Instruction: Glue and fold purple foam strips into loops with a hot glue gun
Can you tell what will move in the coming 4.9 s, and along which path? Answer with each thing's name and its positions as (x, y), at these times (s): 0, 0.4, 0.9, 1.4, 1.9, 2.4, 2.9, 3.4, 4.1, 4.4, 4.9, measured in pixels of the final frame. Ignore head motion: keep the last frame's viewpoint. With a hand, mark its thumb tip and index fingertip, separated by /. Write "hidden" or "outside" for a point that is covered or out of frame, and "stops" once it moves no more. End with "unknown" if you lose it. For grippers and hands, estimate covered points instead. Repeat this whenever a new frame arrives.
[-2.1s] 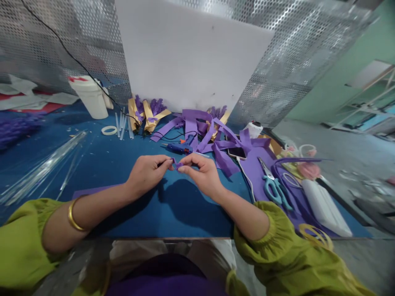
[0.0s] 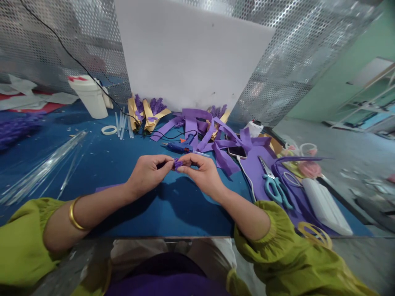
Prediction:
left hand: (175, 163)/(177, 168) (175, 166)/(180, 166) (176, 160)/(174, 169) (179, 172)/(177, 169) (172, 161)/(173, 167) (175, 163)/(178, 167) (176, 156)/(175, 169) (182, 171)/(176, 168) (175, 161)/(176, 167) (174, 164)/(179, 167) (175, 166)/(178, 168)
right hand: (176, 168)/(177, 166) (178, 167)/(178, 162) (187, 158)/(188, 159) (187, 159)/(189, 162) (176, 173)/(175, 173) (178, 167)/(180, 164) (182, 162)/(182, 161) (186, 159)/(187, 160) (176, 169)/(176, 167) (179, 166)/(180, 163) (178, 167)/(176, 165)

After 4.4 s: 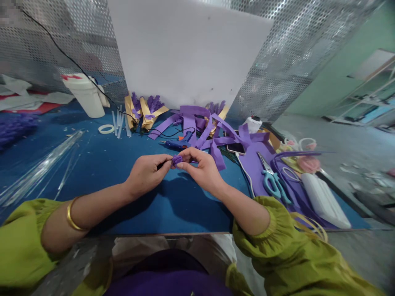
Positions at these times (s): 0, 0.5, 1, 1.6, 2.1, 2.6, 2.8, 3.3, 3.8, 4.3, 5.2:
left hand: (172, 162)/(177, 165) (173, 163)/(176, 165) (172, 160)/(175, 162) (172, 163)/(173, 167) (171, 157)/(169, 166) (172, 161)/(174, 165) (173, 163)/(174, 165) (175, 166)/(176, 165) (175, 161)/(177, 168) (180, 167)/(175, 169) (178, 171)/(174, 168)
right hand: (177, 163)/(177, 161) (176, 165)/(174, 162) (183, 157)/(183, 157) (184, 156)/(184, 157) (173, 168)/(171, 166) (178, 164)/(171, 159) (178, 165)/(169, 156) (177, 166)/(168, 160) (178, 163)/(173, 159) (184, 158)/(179, 155) (183, 158)/(179, 156)

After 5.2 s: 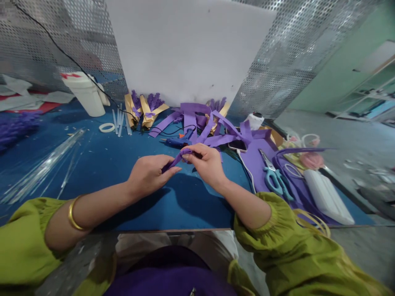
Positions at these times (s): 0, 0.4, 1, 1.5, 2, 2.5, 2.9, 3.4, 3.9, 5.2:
purple foam strip: (178, 158) (178, 153) (176, 159) (176, 159) (175, 163) (177, 156) (180, 155) (185, 146) (185, 155) (177, 156)
left hand: (179, 168)/(175, 165) (169, 158)/(171, 163) (173, 157)/(176, 165) (175, 161)/(177, 167) (177, 158)/(182, 159) (175, 163)/(172, 159) (170, 156)/(169, 159) (164, 150)/(165, 141) (168, 156)/(171, 155) (170, 155)/(170, 156)
right hand: (184, 156)/(180, 153) (183, 155)/(179, 152) (178, 161)/(178, 160) (175, 163)/(168, 154) (179, 156)/(176, 156) (182, 152)/(181, 155) (185, 149)/(185, 153) (205, 134)/(205, 136) (192, 143)/(211, 150) (183, 157)/(180, 159)

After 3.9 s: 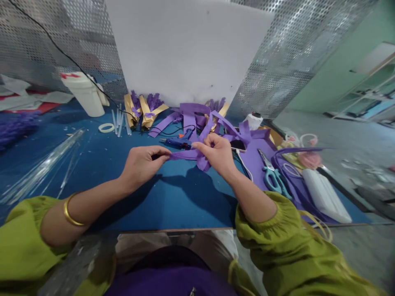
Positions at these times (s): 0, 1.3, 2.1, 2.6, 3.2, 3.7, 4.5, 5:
purple foam strip: (185, 155) (177, 156) (178, 162) (177, 160) (179, 163) (176, 155) (178, 162) (178, 167)
left hand: (167, 155)/(171, 155) (169, 155)/(169, 156) (176, 163)/(177, 166) (178, 160)/(177, 164) (172, 157)/(173, 161) (171, 152)/(172, 156) (180, 166)/(179, 164) (177, 162)/(171, 172)
right hand: (192, 143)/(211, 150) (183, 157)/(180, 159) (179, 163)/(177, 164) (179, 163)/(178, 161) (174, 176)/(175, 159) (180, 158)/(180, 160) (179, 161)/(179, 162) (181, 163)/(181, 169)

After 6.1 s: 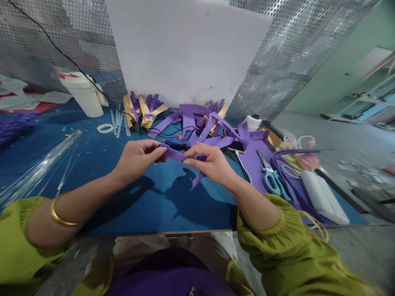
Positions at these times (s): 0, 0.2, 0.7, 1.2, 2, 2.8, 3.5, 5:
purple foam strip: (177, 155) (175, 160) (175, 163) (178, 161) (177, 164) (178, 154) (173, 156) (179, 160)
left hand: (168, 149)/(167, 155) (168, 150)/(167, 154) (175, 161)/(176, 162) (176, 162)/(177, 168) (182, 173)/(182, 169) (174, 152)/(171, 154) (171, 151)/(172, 150) (182, 162)/(180, 154)
right hand: (182, 161)/(184, 163) (179, 166)/(179, 166) (176, 164)/(179, 167) (178, 164)/(176, 164) (181, 166)/(182, 170) (185, 158)/(185, 159) (179, 162)/(177, 166) (179, 163)/(181, 166)

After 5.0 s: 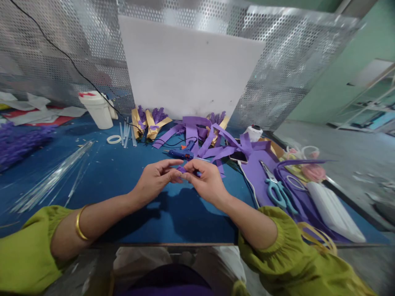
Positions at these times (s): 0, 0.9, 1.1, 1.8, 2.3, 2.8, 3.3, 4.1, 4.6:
left hand: (185, 173)/(183, 164) (175, 160)/(174, 160) (175, 161)/(174, 160) (181, 169)/(186, 171) (181, 171)/(184, 171) (179, 162)/(178, 164) (176, 158)/(175, 162) (183, 168)/(184, 168) (182, 164)/(182, 166)
right hand: (182, 173)/(184, 175) (185, 169)/(188, 171) (185, 170)/(183, 173) (182, 173)/(181, 168) (181, 174)/(180, 170) (184, 171)/(186, 167) (187, 168)/(188, 164) (179, 171)/(185, 169) (182, 173)/(185, 164)

